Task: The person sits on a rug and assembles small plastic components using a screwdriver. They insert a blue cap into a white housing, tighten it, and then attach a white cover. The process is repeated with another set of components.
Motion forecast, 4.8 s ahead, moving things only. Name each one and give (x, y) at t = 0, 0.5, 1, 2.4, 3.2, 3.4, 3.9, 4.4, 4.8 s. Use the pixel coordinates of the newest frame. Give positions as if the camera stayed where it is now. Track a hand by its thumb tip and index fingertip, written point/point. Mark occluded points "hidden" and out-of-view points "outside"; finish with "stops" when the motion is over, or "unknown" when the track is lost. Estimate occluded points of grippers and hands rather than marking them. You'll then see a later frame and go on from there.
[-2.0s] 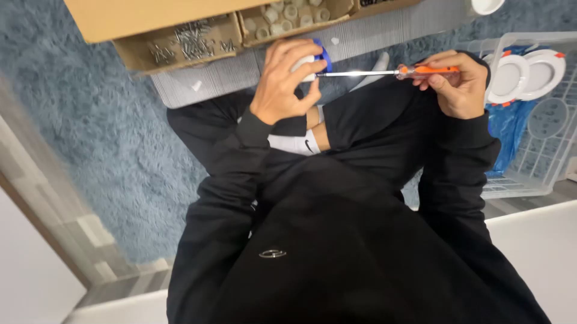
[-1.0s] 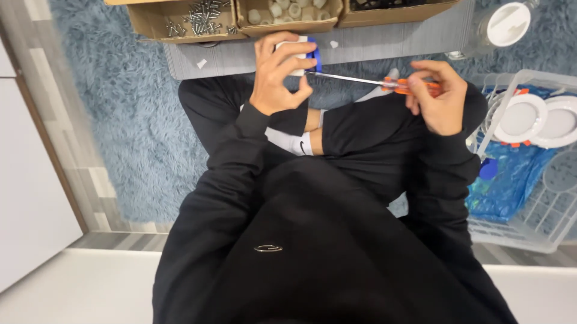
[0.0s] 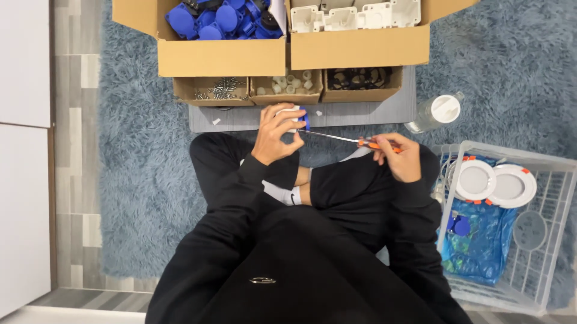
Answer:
orange-handled screwdriver: (359, 141) (352, 145) (364, 149) (300, 180) (291, 178) (285, 180) stops
blue socket cap with black core: (304, 120) (300, 121) (297, 121) (298, 115) (291, 121) (292, 119) (293, 135) (298, 153) (260, 141)
white square plastic housing: (291, 119) (289, 122) (285, 122) (292, 119) (301, 124) (304, 121) (294, 119) stops
left hand: (299, 132)/(305, 126) (298, 134)/(302, 129) (303, 132)/(301, 126) (296, 136)/(308, 114) (296, 136)/(300, 114) (298, 137)/(300, 112) (302, 151)/(298, 130) (305, 172)/(301, 154) (273, 155)/(254, 134)
right hand: (381, 138)/(375, 137) (374, 156)/(382, 143) (395, 149)/(392, 143) (305, 197)/(302, 181) (298, 192)/(297, 179) (307, 174)/(303, 162) (317, 145)/(313, 133) (315, 142)/(313, 139) (384, 85)/(379, 84)

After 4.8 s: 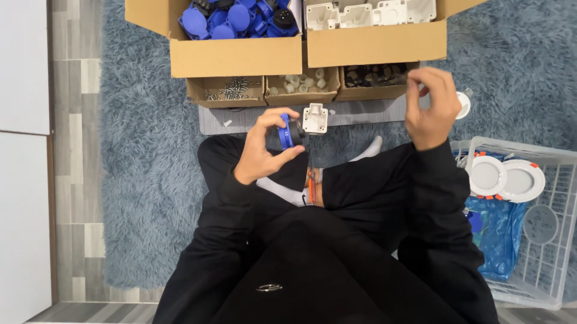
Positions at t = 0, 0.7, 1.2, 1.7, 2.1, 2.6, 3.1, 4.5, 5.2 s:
orange-handled screwdriver: (310, 176) (305, 181) (325, 173) (353, 205) (348, 208) (336, 219) (334, 219) (363, 193) (339, 187)
blue socket cap with black core: (290, 133) (271, 137) (261, 152) (269, 173) (281, 181) (271, 186) (266, 189) (302, 166) (277, 162)
left hand: (304, 147)/(285, 126) (263, 142)/(269, 122) (240, 150)/(258, 140) (275, 172)/(278, 160) (296, 182)/(292, 169) (287, 185)/(284, 182) (283, 185)/(280, 187) (323, 160)/(313, 162) (295, 153)/(287, 159)
right hand: (411, 75)/(408, 74) (300, 191)/(310, 177) (335, 178)/(333, 167) (368, 204)/(369, 191) (365, 208)/(367, 197) (360, 219)/(358, 211) (347, 223)/(348, 210) (364, 201)/(368, 189) (349, 197)/(348, 186)

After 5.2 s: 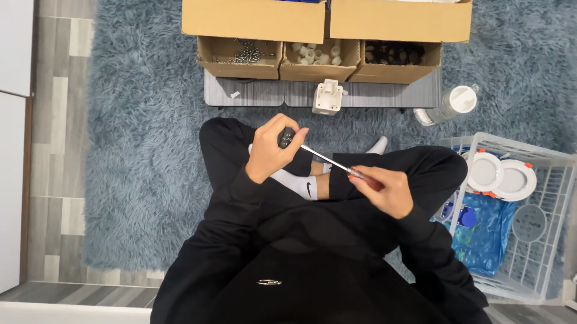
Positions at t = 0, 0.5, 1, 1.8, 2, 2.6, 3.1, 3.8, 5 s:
orange-handled screwdriver: (346, 169) (350, 170) (349, 170) (342, 173) (342, 171) (332, 163) (322, 178) (316, 186) (316, 186)
blue socket cap with black core: (287, 138) (293, 138) (294, 136) (289, 132) (288, 132) (285, 140) (310, 158) (321, 171) (324, 170)
left hand: (306, 129)/(297, 135) (315, 133)/(305, 134) (318, 133)/(304, 133) (311, 126)/(296, 133) (310, 128)/(296, 133) (301, 138)/(290, 131) (327, 168)/(322, 147) (315, 156)/(330, 160) (316, 163)/(329, 149)
right hand: (354, 181)/(354, 170) (356, 181)/(354, 171) (353, 180)/(355, 168) (345, 185)/(346, 174) (345, 180)/(347, 166) (339, 177)/(335, 162) (326, 176)/(329, 160) (313, 183)/(324, 152) (316, 187)/(333, 155)

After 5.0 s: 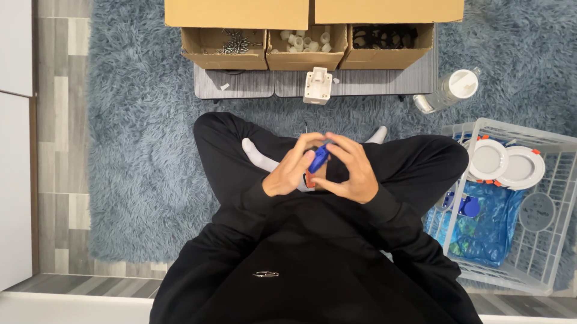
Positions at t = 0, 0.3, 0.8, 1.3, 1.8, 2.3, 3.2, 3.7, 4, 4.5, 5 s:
blue socket cap with black core: (318, 159) (320, 162) (322, 152) (311, 144) hidden hidden hidden hidden hidden hidden hidden
white square plastic housing: (317, 86) (317, 86) (317, 86) (317, 86) (317, 86) (317, 86) (307, 82) stops
left hand: (310, 152)/(324, 138) (334, 174)/(330, 146) (325, 164)/(323, 134) (310, 148)/(313, 126) (270, 63)/(256, 39) (276, 71)/(263, 54) (317, 101)/(302, 70) (312, 102)/(303, 73) (312, 103)/(302, 72) (312, 101)/(302, 71) (321, 101)/(303, 68)
right hand: (311, 177)/(326, 143) (339, 160)/(330, 143) (332, 166)/(332, 144) (338, 164)/(337, 143) (340, 154)/(338, 143) (331, 103)/(331, 83) (317, 90)/(316, 87) (310, 94)/(307, 89) (311, 95)/(307, 90) (313, 95)/(309, 90) (317, 87)/(314, 81)

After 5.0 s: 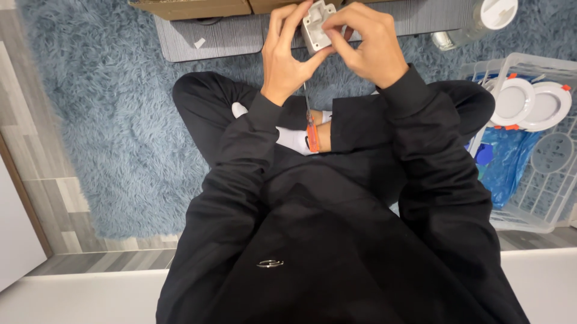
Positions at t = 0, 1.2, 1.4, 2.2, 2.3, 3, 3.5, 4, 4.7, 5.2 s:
white square plastic housing: (318, 26) (332, 33) (333, 30) (338, 37) (338, 36) (336, 36) (336, 38) (336, 36) (332, 37) (332, 43)
left hand: (335, 48)/(310, 4) (354, 50)/(322, 24) (355, 49)/(313, 24) (344, 61)/(330, 13) (345, 60)/(330, 11) (346, 59)/(331, 15) (347, 59)/(331, 16) (348, 59)/(331, 16) (346, 56)/(332, 12) (346, 62)/(332, 18)
right hand: (331, 32)/(328, 26) (345, 14)/(344, 8) (343, 14)/(342, 8) (339, 21)/(334, 18) (338, 20)/(334, 15) (339, 24)/(337, 18) (340, 25)/(336, 20) (337, 25)/(332, 21) (334, 24)/(331, 18) (335, 28)/(333, 22)

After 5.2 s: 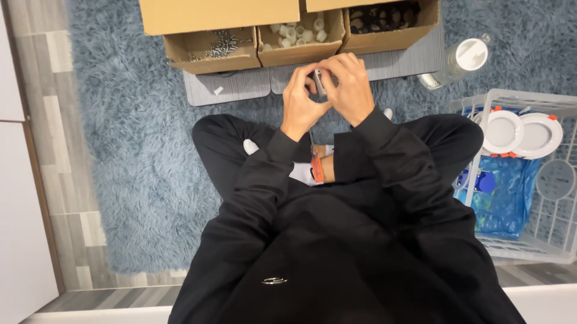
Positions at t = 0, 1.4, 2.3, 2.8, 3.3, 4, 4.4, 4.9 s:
white square plastic housing: (319, 82) (324, 85) (321, 75) (318, 72) (319, 72) (318, 76) (319, 87) (295, 116)
tiny white plastic plug: hidden (362, 74) (331, 85) hidden hidden hidden hidden hidden
left hand: (335, 99)/(320, 66) (332, 104)/(317, 60) (326, 97)/(319, 59) (320, 95)/(315, 58) (322, 95)/(317, 59) (326, 99)/(319, 63) (332, 106)/(317, 65) (294, 111)/(300, 99)
right hand: (322, 72)/(319, 69) (365, 77)/(366, 71) (336, 84)/(334, 80) (325, 84)/(320, 81) (326, 84)/(321, 81) (326, 86)/(321, 85) (337, 82)/(335, 76) (351, 75)/(347, 75)

